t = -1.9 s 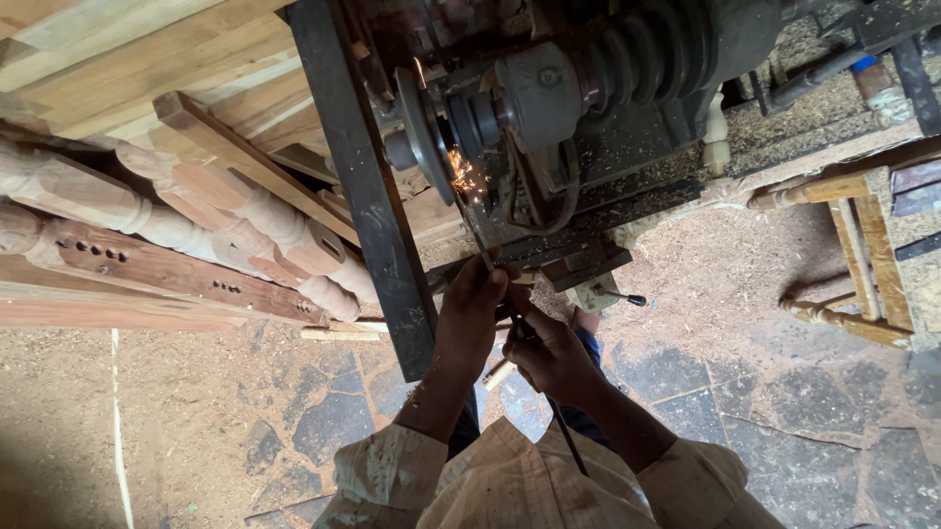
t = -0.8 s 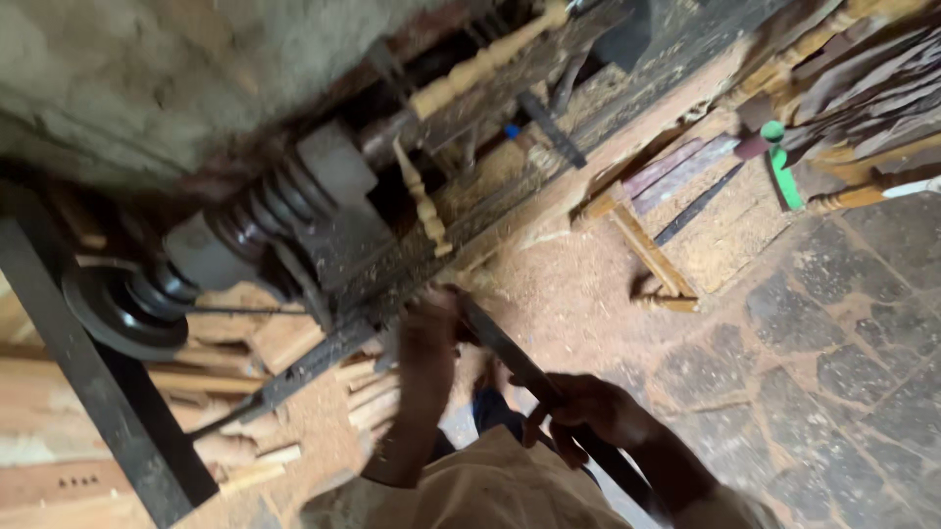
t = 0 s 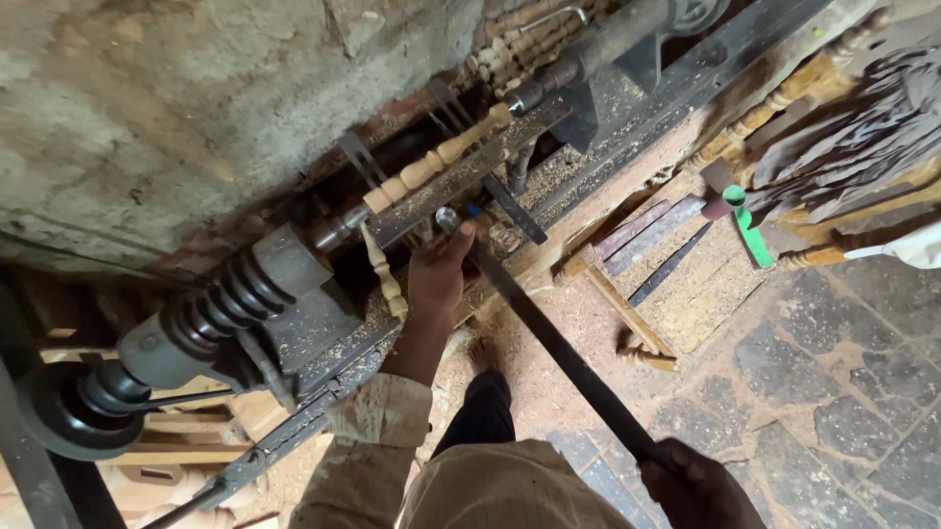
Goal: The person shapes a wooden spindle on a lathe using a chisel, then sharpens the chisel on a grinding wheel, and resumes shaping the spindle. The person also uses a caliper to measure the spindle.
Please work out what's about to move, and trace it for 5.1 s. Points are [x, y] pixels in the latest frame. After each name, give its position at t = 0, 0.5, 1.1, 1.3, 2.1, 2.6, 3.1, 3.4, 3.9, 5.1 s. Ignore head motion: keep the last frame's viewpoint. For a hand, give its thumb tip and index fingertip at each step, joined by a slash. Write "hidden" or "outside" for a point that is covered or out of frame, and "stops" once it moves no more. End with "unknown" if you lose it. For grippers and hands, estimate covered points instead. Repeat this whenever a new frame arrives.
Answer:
long dark steel turning chisel: [566, 357] [589, 292] [614, 259] [609, 265] [582, 293] [571, 294] [569, 296] [572, 292] [610, 263] [638, 193]
left hand: [466, 228]/[477, 240] [515, 221]/[510, 197] [516, 204]/[504, 183] [514, 208]/[503, 184] [508, 206]/[510, 182] [505, 201]/[515, 174] [518, 192]/[522, 171] [524, 182]/[529, 164] [534, 190]/[544, 165] [518, 179]/[505, 168]
right hand: [650, 473]/[647, 467] [679, 393]/[675, 356] [728, 342]/[707, 298] [711, 350]/[696, 304] [648, 402]/[661, 360] [619, 405]/[641, 365] [602, 401]/[631, 363] [600, 390]/[628, 351] [665, 369]/[680, 313] [734, 229]/[706, 198]

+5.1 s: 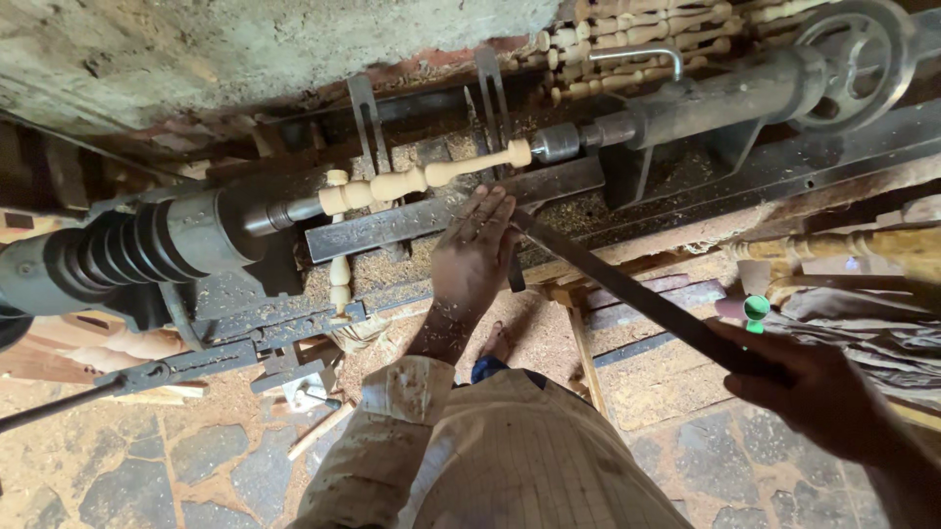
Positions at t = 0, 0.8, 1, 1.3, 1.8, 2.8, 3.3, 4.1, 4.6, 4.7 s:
long dark steel turning chisel: [640, 297] [581, 347] [572, 356] [549, 360] [566, 352] [630, 256] [631, 258] [624, 302] [596, 346] [585, 350]
left hand: [519, 220]/[511, 202] [530, 230]/[533, 209] [521, 221]/[538, 203] [509, 226]/[543, 201] [515, 234]/[524, 208] [506, 206]/[494, 189] [498, 214]/[486, 193] [507, 221]/[506, 195] [510, 232]/[514, 200] [511, 232]/[518, 202]
right hand: [720, 383]/[713, 329] [618, 482]/[650, 436] [589, 487]/[627, 440] [543, 491]/[587, 446] [596, 499]/[631, 437] [743, 326]/[714, 274] [734, 322]/[715, 277] [716, 405]/[713, 350] [647, 460]/[672, 410] [631, 470]/[661, 426]

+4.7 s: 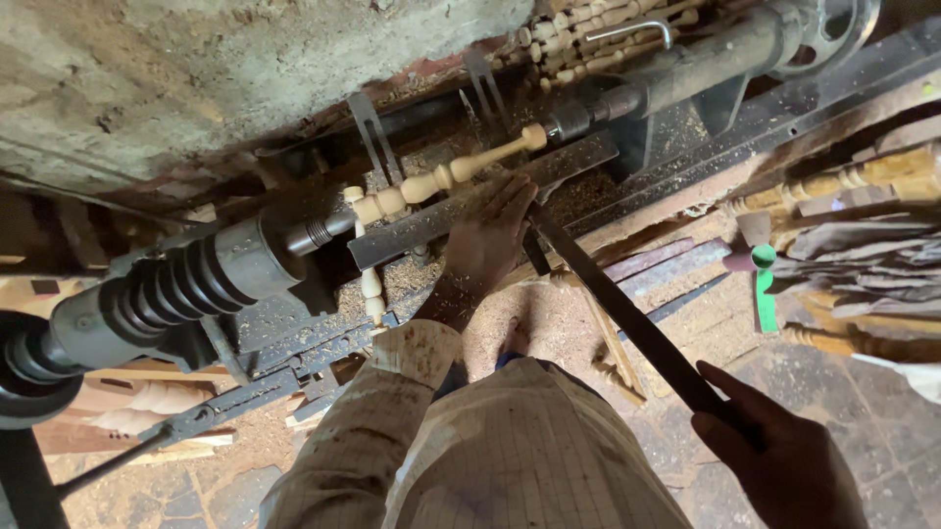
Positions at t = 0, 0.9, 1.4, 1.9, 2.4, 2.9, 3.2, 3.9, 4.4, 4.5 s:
long dark steel turning chisel: [625, 314] [579, 328] [570, 330] [567, 324] [549, 362] [536, 368] [554, 362] [623, 293] [562, 348] [553, 355]
left hand: [531, 217]/[533, 187] [534, 205]/[553, 184] [552, 199]/[563, 180] [554, 197]/[572, 177] [478, 243]/[496, 224] [470, 245]/[491, 217] [478, 235]/[499, 214] [496, 230]/[481, 212] [479, 239]/[483, 215] [476, 232]/[486, 212]
right hand: [692, 418]/[710, 373] [596, 460]/[639, 421] [554, 458]/[610, 413] [542, 452]/[600, 398] [589, 505]/[621, 437] [568, 511]/[598, 439] [594, 504]/[626, 434] [738, 404]/[720, 336] [638, 484]/[654, 426] [617, 494]/[638, 438]

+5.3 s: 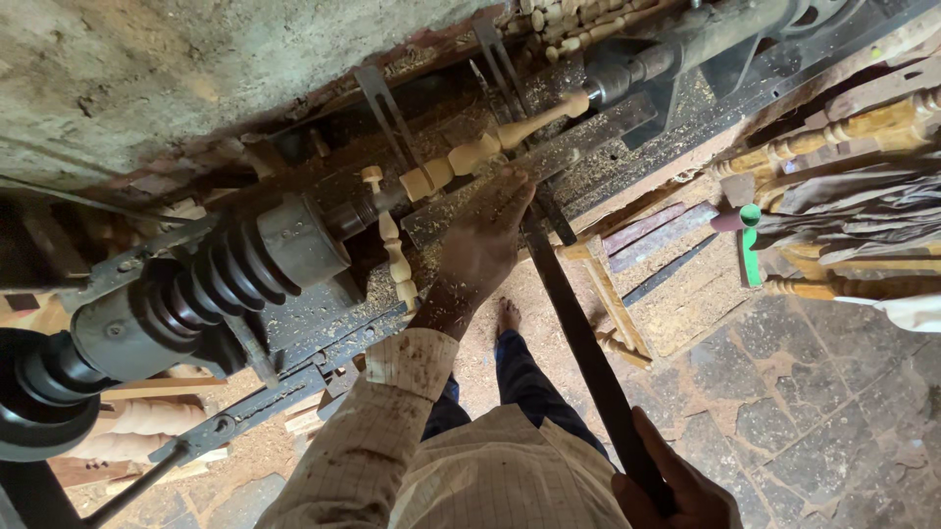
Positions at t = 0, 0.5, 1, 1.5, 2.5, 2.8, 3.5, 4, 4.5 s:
long dark steel turning chisel: [581, 341] [583, 336] [587, 333] [602, 320] [652, 224] [654, 223] [622, 307] [666, 271] [662, 222]
left hand: [507, 215]/[535, 185] [502, 218]/[531, 182] [504, 215]/[531, 178] [508, 207]/[524, 178] [520, 196]/[501, 184] [517, 194]/[498, 181] [499, 213]/[516, 177] [512, 205]/[510, 179] [518, 200]/[506, 176]
right hand: [619, 473]/[643, 410] [621, 470]/[647, 406] [635, 462]/[655, 399] [665, 449]/[675, 382] [765, 278]/[735, 238] [777, 281]/[742, 237] [718, 422]/[714, 363] [789, 353]/[768, 303] [776, 280]/[747, 245]

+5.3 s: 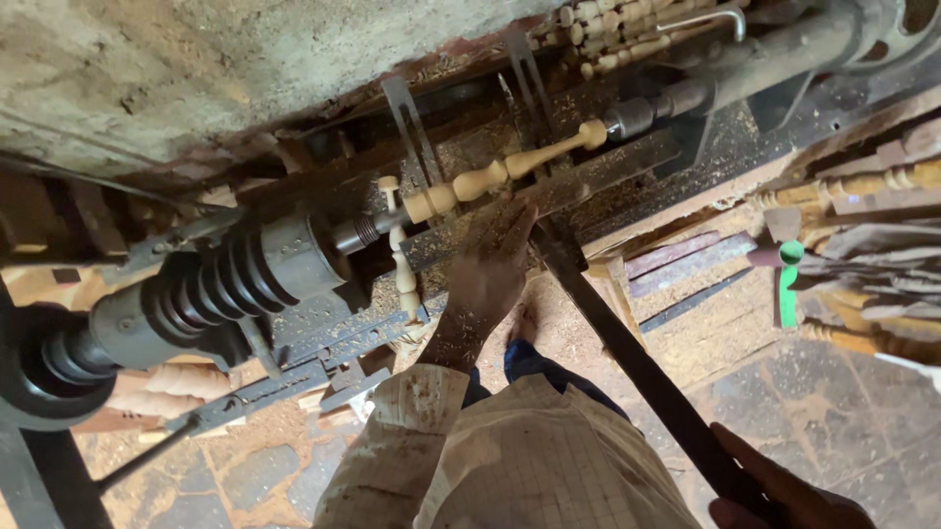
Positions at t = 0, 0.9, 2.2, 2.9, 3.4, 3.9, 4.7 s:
long dark steel turning chisel: [629, 353] [660, 279] [636, 325] [586, 369] [580, 371] [578, 368] [621, 363]
left hand: [514, 242]/[530, 207] [526, 230]/[513, 205] [523, 233]/[521, 207] [523, 244]/[531, 210] [529, 243]/[536, 211] [521, 237]/[536, 207] [536, 235]/[540, 202]
right hand: [723, 501]/[731, 434] [784, 347]/[757, 302] [722, 430]/[726, 379] [632, 513]/[657, 456] [612, 516]/[641, 462] [605, 509]/[637, 462] [673, 504]/[691, 445]

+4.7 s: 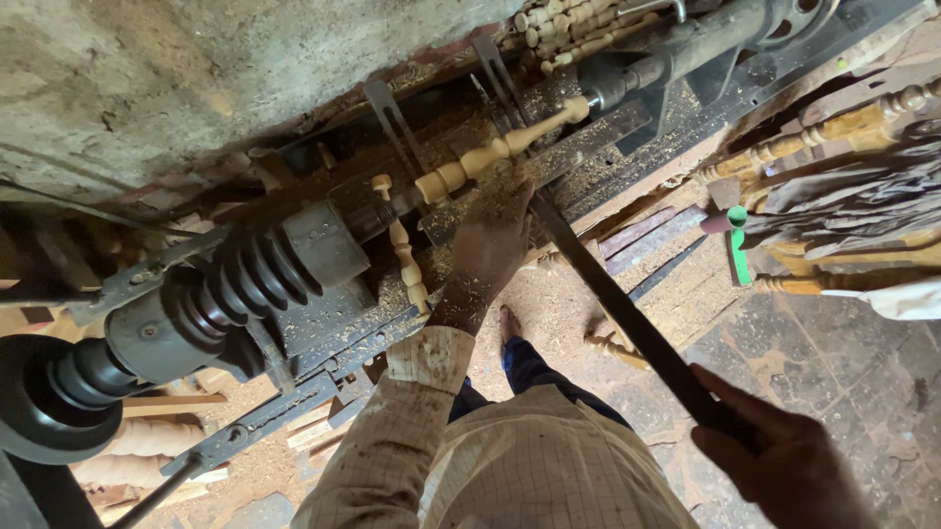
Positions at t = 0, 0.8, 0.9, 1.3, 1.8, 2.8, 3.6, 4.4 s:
long dark steel turning chisel: [626, 316] [653, 229] [657, 215] [639, 188] [693, 252] [615, 160] stops
flat chisel with blue band and wooden handle: hidden [538, 204] [538, 204] [538, 204] [538, 204] [538, 204] [659, 282] [630, 213]
left hand: [530, 212]/[530, 180] [520, 188]/[501, 177] [516, 189]/[496, 179] [512, 198]/[483, 187] [469, 165]/[449, 165] [509, 150]/[498, 143] [534, 244]/[521, 216] [574, 198]/[573, 172]
right hand: [696, 436]/[698, 381] [764, 283]/[736, 243] [758, 256]/[729, 220] [738, 211]/[699, 183] [789, 267]/[757, 243] [595, 204]/[590, 183] [667, 334]/[652, 293] [631, 275]/[621, 211]

